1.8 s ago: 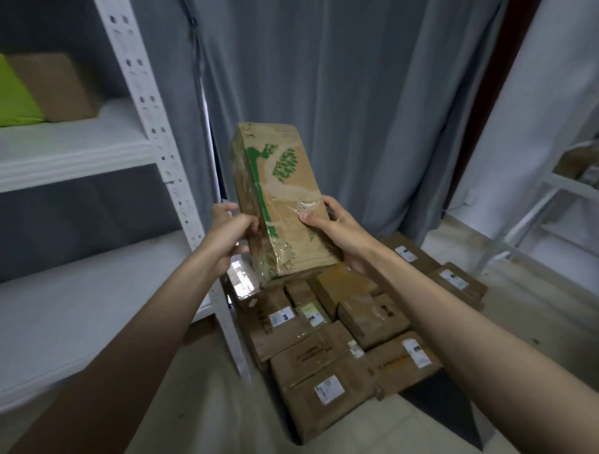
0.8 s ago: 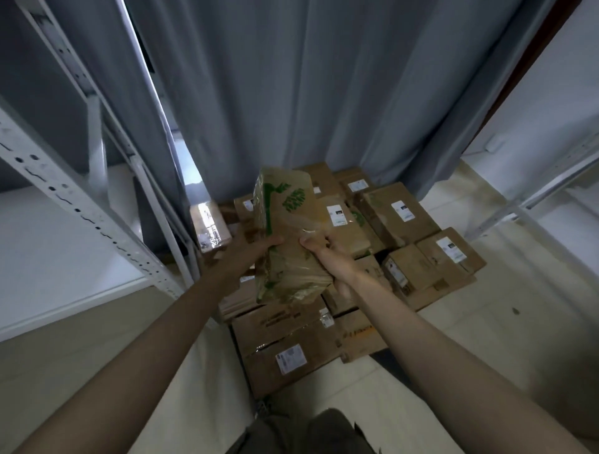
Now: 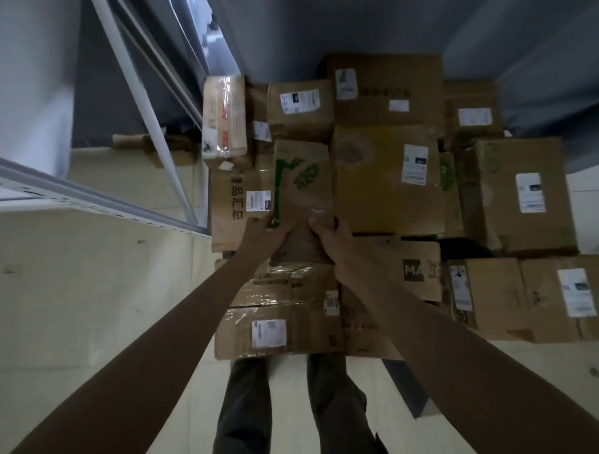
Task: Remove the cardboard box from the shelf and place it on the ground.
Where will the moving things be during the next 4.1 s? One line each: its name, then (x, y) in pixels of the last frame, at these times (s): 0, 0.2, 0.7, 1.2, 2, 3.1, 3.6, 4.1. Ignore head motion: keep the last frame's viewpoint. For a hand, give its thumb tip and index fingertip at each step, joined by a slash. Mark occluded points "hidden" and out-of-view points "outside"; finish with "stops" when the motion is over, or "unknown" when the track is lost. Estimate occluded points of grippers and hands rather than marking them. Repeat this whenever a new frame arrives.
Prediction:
long cardboard box with green tree print: (302, 198) (312, 188) (316, 167) (302, 180) stops
left hand: (294, 219)/(289, 217) (304, 213)/(301, 207) (312, 186)/(303, 173) (306, 197)/(301, 186) (120, 164)/(144, 160) unknown
right hand: (307, 215)/(324, 216) (316, 205)/(327, 203) (316, 188)/(328, 177) (315, 205)/(309, 200) (165, 143)/(171, 148) unknown

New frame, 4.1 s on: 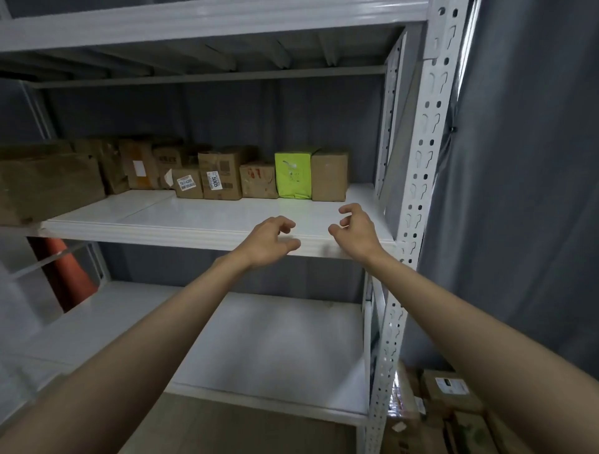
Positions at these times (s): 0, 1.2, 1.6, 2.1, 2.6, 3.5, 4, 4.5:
plain brown box with torn corner: (329, 175) (333, 175) (329, 182) (292, 196) (307, 250) outside outside outside
left hand: (297, 241)/(294, 225) (328, 206)/(311, 188) (324, 208)/(318, 195) (313, 215)/(257, 183) (277, 273)/(250, 241) outside outside outside
right hand: (332, 224)/(341, 210) (331, 200)/(345, 184) (332, 206)/(342, 197) (320, 251)/(309, 221) (363, 289)/(396, 273) outside outside outside

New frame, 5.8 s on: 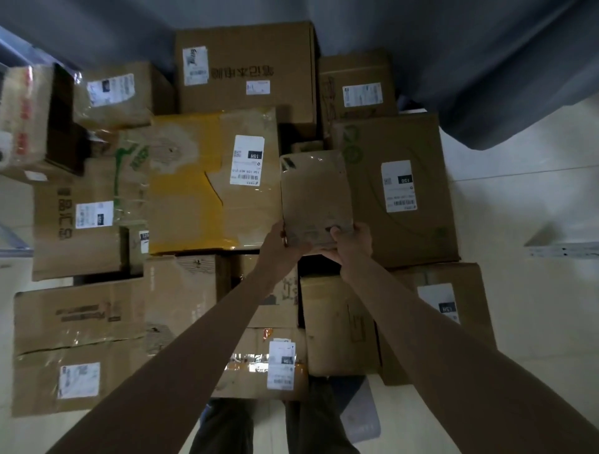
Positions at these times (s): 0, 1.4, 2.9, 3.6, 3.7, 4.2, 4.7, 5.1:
plain brown box with torn corner: (316, 198) (315, 218) stops
left hand: (314, 245)/(295, 220) (307, 266)/(294, 241) unknown
right hand: (331, 232)/(343, 224) (329, 244)/(341, 229) unknown

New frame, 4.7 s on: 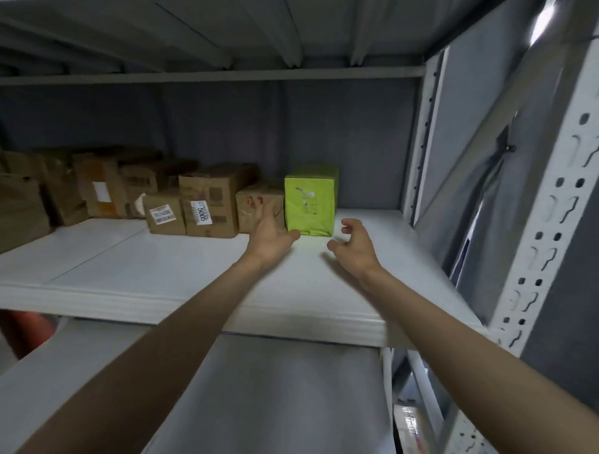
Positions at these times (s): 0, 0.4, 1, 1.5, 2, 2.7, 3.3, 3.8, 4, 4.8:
lime green box: (312, 201) (312, 204) (325, 203) (327, 217) (359, 233) (494, 384) outside outside outside outside
left hand: (298, 234)/(279, 202) (303, 230)/(282, 187) (312, 216)/(301, 183) (342, 225)/(302, 187) (418, 267)/(325, 195) outside outside unknown
right hand: (329, 244)/(342, 224) (319, 240)/(334, 211) (328, 230)/(341, 212) (355, 217)/(345, 225) (407, 266)/(388, 258) outside unknown

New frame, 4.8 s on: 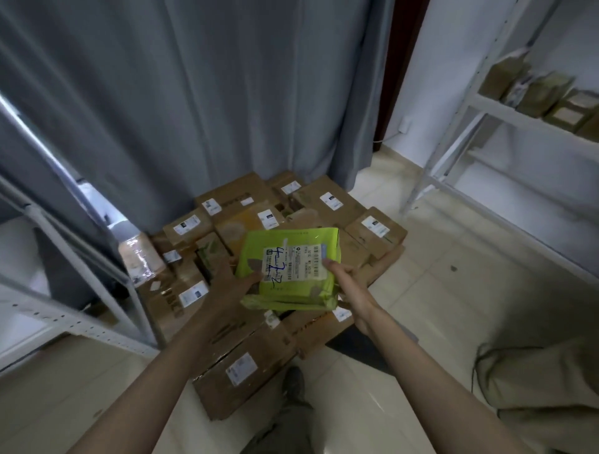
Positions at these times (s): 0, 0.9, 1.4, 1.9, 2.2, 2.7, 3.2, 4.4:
lime green box: (289, 268) (327, 268) (314, 267) (305, 267) (305, 267) (305, 267) (305, 267) hidden
left hand: (263, 272)/(244, 262) (327, 253)/(322, 245) (319, 262)/(313, 254) (314, 267)/(306, 264) (312, 266)/(305, 264) (285, 245)/(282, 241) (144, 276)/(141, 268) unknown
right hand: (324, 257)/(330, 267) (338, 253)/(345, 260) (321, 259)/(329, 261) (313, 274)/(310, 275) (317, 263)/(316, 266) (297, 232)/(293, 232) (169, 252)/(160, 246) unknown

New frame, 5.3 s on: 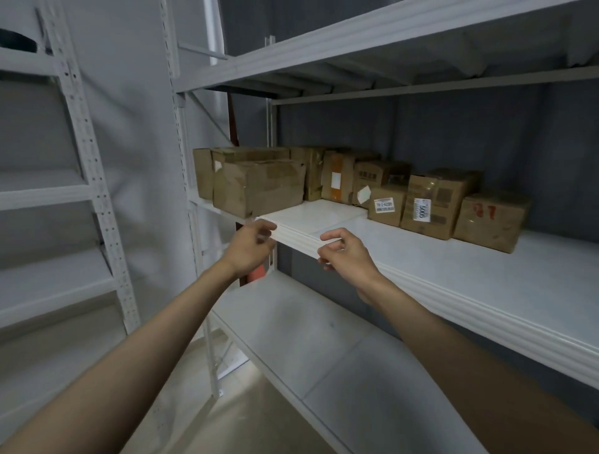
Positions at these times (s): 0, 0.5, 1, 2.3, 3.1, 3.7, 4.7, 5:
taped cardboard box marked 3-3-4: (265, 187) (254, 182) (259, 183) (471, 291) outside hidden hidden hidden
left hand: (270, 239)/(273, 227) (235, 207)/(235, 193) (245, 209)/(235, 197) (406, 256)/(388, 257) outside unknown
right hand: (320, 247)/(321, 235) (259, 222)/(266, 210) (244, 203)/(273, 193) (574, 354)/(564, 325) unknown

